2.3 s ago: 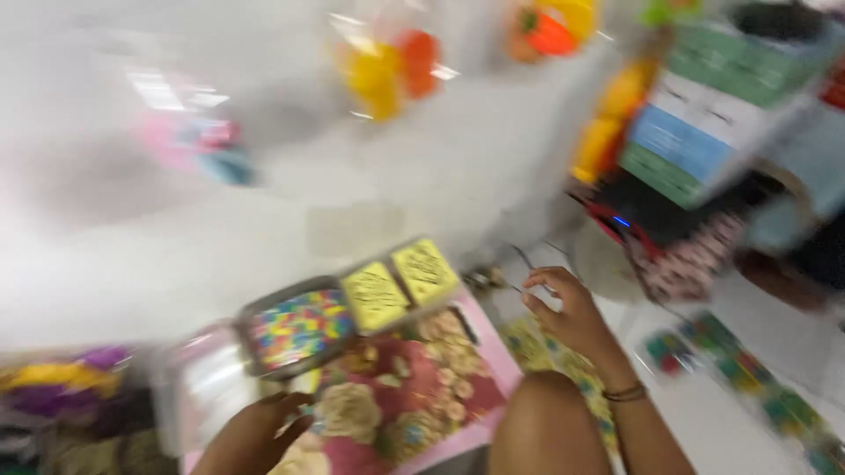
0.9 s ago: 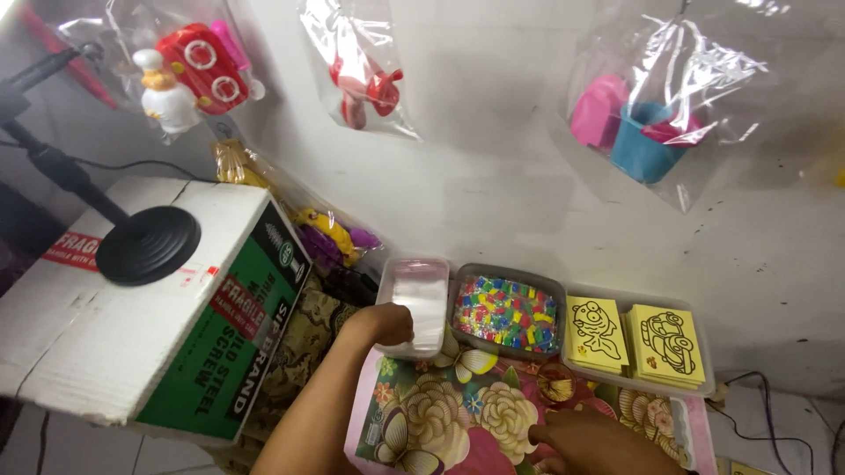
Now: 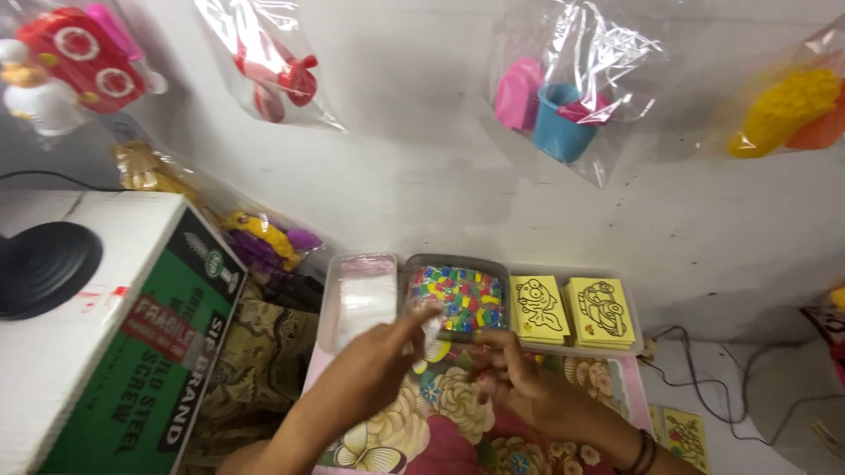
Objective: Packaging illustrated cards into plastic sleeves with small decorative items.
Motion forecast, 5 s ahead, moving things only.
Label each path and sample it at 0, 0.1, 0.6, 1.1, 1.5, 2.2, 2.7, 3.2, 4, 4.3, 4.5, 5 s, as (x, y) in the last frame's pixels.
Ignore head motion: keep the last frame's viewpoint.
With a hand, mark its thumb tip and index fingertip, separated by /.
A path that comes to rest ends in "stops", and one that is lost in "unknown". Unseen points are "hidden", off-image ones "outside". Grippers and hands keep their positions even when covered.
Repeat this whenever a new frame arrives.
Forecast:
clear plastic sleeve: (433, 338) (455, 355) (475, 373) (509, 366) (495, 391) (475, 367) (479, 383) (470, 386) (468, 357) (466, 355) (463, 354) (467, 367)
yellow fish illustration card: (539, 309) (539, 309) (539, 309) (539, 309) (539, 309) (539, 309) (539, 309) (539, 309) (539, 309) (534, 299) (541, 307) (532, 328)
left hand: (394, 365)/(438, 315) (423, 381)/(465, 343) (470, 461)/(493, 447) (493, 438)/(497, 429) (475, 382)/(476, 340) (469, 368)/(450, 377) (472, 369)/(463, 393) (449, 383)/(453, 384) (429, 359)/(434, 360) (426, 357)/(431, 356) (426, 357)/(429, 356) (434, 364)/(436, 359)
right hand: (482, 380)/(476, 343) (492, 364)/(474, 319) (497, 348)/(463, 357) (522, 341)/(521, 321) (510, 378)/(517, 329) (505, 375)/(497, 333) (491, 420)/(484, 415) (498, 396)/(492, 387) (538, 326)/(567, 338) (542, 319)/(568, 325) (564, 308)/(566, 313) (567, 309)/(566, 310)

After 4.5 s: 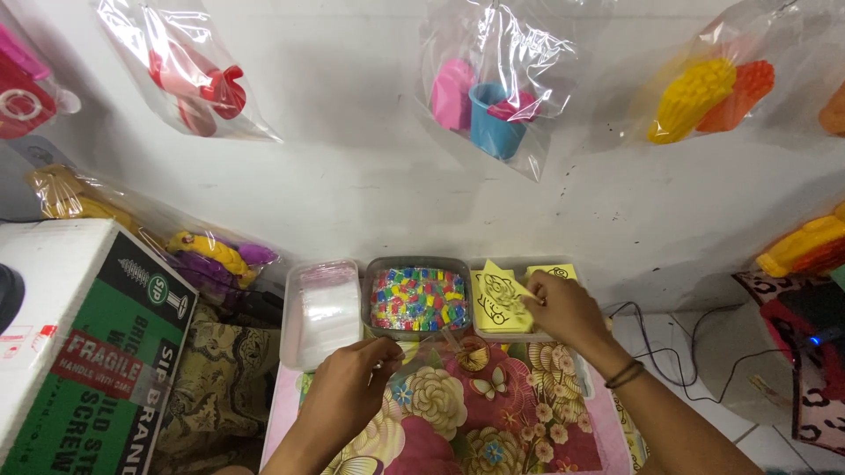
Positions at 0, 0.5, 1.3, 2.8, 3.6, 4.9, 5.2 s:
clear plastic sleeve: (430, 356) (435, 369) (438, 388) (446, 385) (449, 394) (405, 362) (387, 350)
yellow fish illustration card: (503, 301) (498, 328) (487, 363) (447, 377) (443, 400) (384, 368) (356, 353)
left hand: (393, 364)/(397, 362) (402, 369)/(404, 364) (425, 383)/(426, 379) (440, 374)/(437, 375) (442, 376)/(444, 372) (372, 371)/(388, 333) (361, 365)/(368, 324)
right hand: (525, 300)/(527, 304) (525, 302)/(524, 302) (501, 329)/(495, 326) (482, 354)/(463, 320) (474, 370)/(451, 351) (483, 376)/(458, 354) (472, 339)/(465, 322)

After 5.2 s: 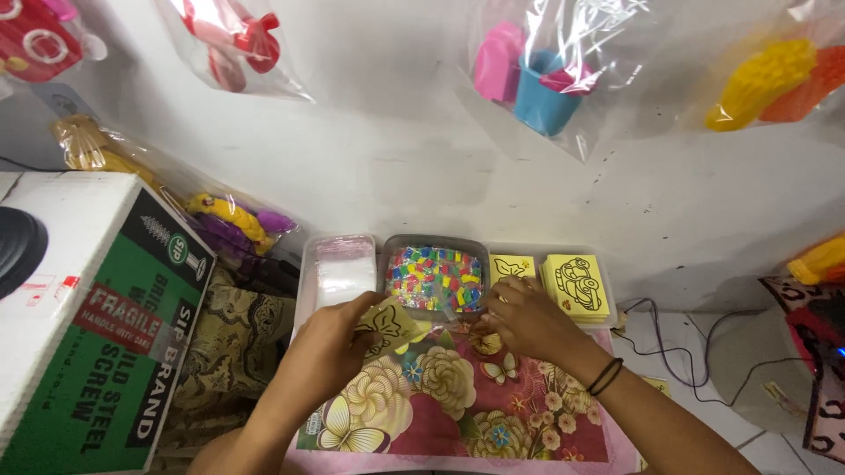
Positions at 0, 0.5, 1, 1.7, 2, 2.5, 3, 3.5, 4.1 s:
clear plastic sleeve: (403, 327) (398, 351) (400, 358) (440, 372) (445, 376) (450, 379) (461, 392) (479, 368) (479, 363)
yellow fish illustration card: (382, 329) (382, 357) (384, 364) (425, 383) (433, 388) (436, 388) (445, 400) (461, 368) (461, 364)
small strip of multicolored packets: hidden hidden hidden (493, 331) (482, 348) (448, 357) (447, 378) (454, 343) (442, 336)
left hand: (376, 340)/(385, 300) (363, 362)/(395, 319) (360, 365)/(401, 326) (433, 380)/(443, 321) (439, 380)/(446, 323) (448, 373)/(459, 320) (449, 383)/(456, 324) (440, 343)/(451, 342) (440, 341)/(411, 365)
right hand: (487, 323)/(481, 305) (467, 314)/(459, 301) (455, 310)/(457, 302) (514, 329)/(523, 322) (498, 345)/(502, 343) (465, 355)/(485, 336) (462, 380)/(474, 374) (474, 346)/(507, 346) (469, 339)/(473, 341)

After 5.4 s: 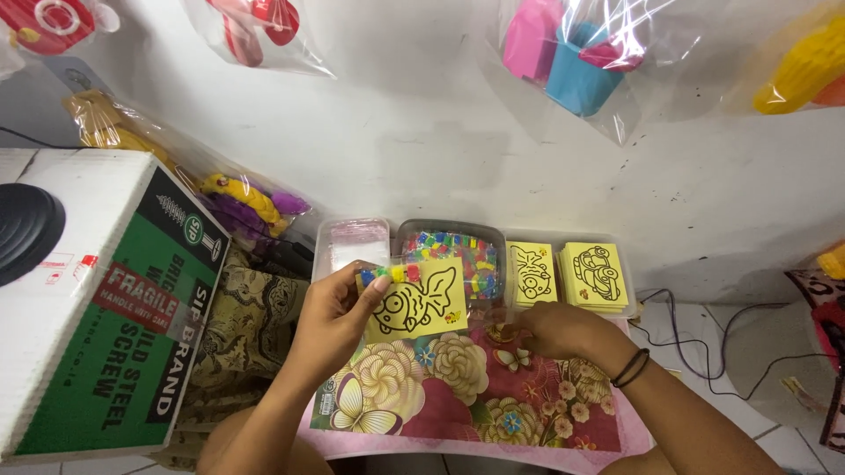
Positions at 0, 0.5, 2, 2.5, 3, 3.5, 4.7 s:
clear plastic sleeve: (433, 298) (434, 298) (474, 318) (478, 323) (473, 319) (468, 313) (456, 300)
yellow fish illustration card: (415, 300) (414, 300) (462, 322) (463, 324) (457, 321) (452, 315) (444, 302)
small strip of multicolored packets: (391, 274) (392, 274) (432, 296) (437, 296) (432, 293) (425, 289) (415, 280)
left hand: (371, 287)/(383, 287) (374, 287)/(384, 291) (425, 298)/(436, 298) (456, 345)/(449, 298) (450, 340)/(440, 294) (445, 334)/(433, 291) (437, 324)/(420, 290)
right hand: (521, 341)/(510, 335) (516, 337)/(518, 336) (514, 310)/(503, 308) (500, 322)/(493, 324) (516, 315)/(497, 320) (513, 306)/(491, 312) (585, 257)/(527, 272)

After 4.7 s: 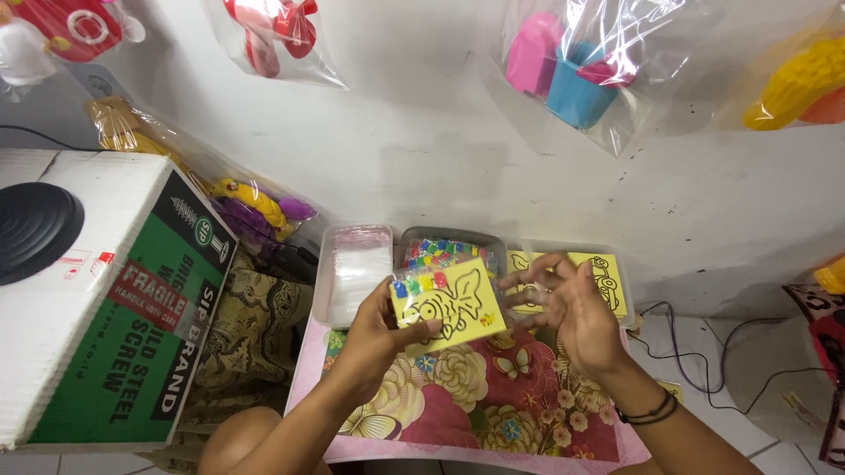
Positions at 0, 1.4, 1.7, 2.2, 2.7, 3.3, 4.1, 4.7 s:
clear plastic sleeve: (459, 303) (471, 278) (473, 275) (472, 276) (486, 294) (496, 299) (477, 312) (471, 329)
yellow fish illustration card: (448, 306) (474, 285) (475, 283) (473, 282) (488, 302) (496, 310) (478, 322) (472, 336)
small strip of multicolored packets: (420, 284) (454, 309) (455, 306) (459, 306) (473, 325) (481, 331) (460, 344) (453, 354)
left hand: (441, 326)/(425, 293) (441, 316)/(439, 318) (442, 321)/(443, 315) (446, 324)/(440, 312) (459, 340)/(450, 332) (465, 350)/(461, 342) (437, 306)/(423, 268) (434, 312)/(442, 286)
right hand: (586, 263)/(529, 277) (511, 320)/(533, 239) (510, 318)/(517, 246) (511, 323)/(514, 249) (511, 308)/(521, 245) (518, 312)/(536, 240) (506, 324)/(514, 250) (508, 316)/(491, 284)

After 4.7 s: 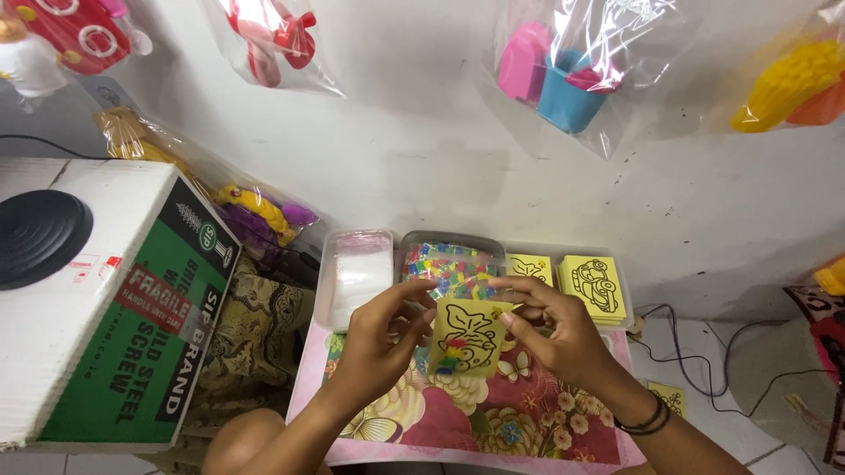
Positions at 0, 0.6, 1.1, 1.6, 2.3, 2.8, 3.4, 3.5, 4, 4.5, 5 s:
clear plastic sleeve: (467, 331) (473, 326) (466, 319) (477, 356) (490, 339) (489, 340) (492, 344) (492, 344) (481, 350) (471, 353) (469, 347)
yellow fish illustration card: (469, 338) (473, 331) (466, 322) (480, 354) (492, 339) (492, 341) (494, 344) (495, 344) (483, 348) (473, 353) (469, 347)
small strip of multicolored packets: (450, 356) (459, 345) (463, 363) (467, 379) (479, 361) (479, 363) (481, 367) (483, 368) (472, 372) (454, 369) (454, 370)
left hand: (430, 315)/(439, 289) (437, 318)/(441, 307) (433, 311)/(434, 311) (435, 312)/(426, 322) (425, 309)/(419, 320) (444, 316)/(437, 282) (454, 335)/(449, 286) (454, 339)/(450, 290) (456, 331)/(446, 305) (446, 327)/(439, 318) (441, 324)/(434, 320)
right hand: (504, 318)/(488, 287) (500, 318)/(489, 295) (497, 318)/(488, 307) (500, 311)/(498, 326) (516, 299)/(507, 303) (516, 300)/(509, 310) (514, 300)/(508, 306) (513, 300)/(506, 307) (508, 307)/(502, 319) (500, 316)/(511, 341) (508, 299)/(532, 331)

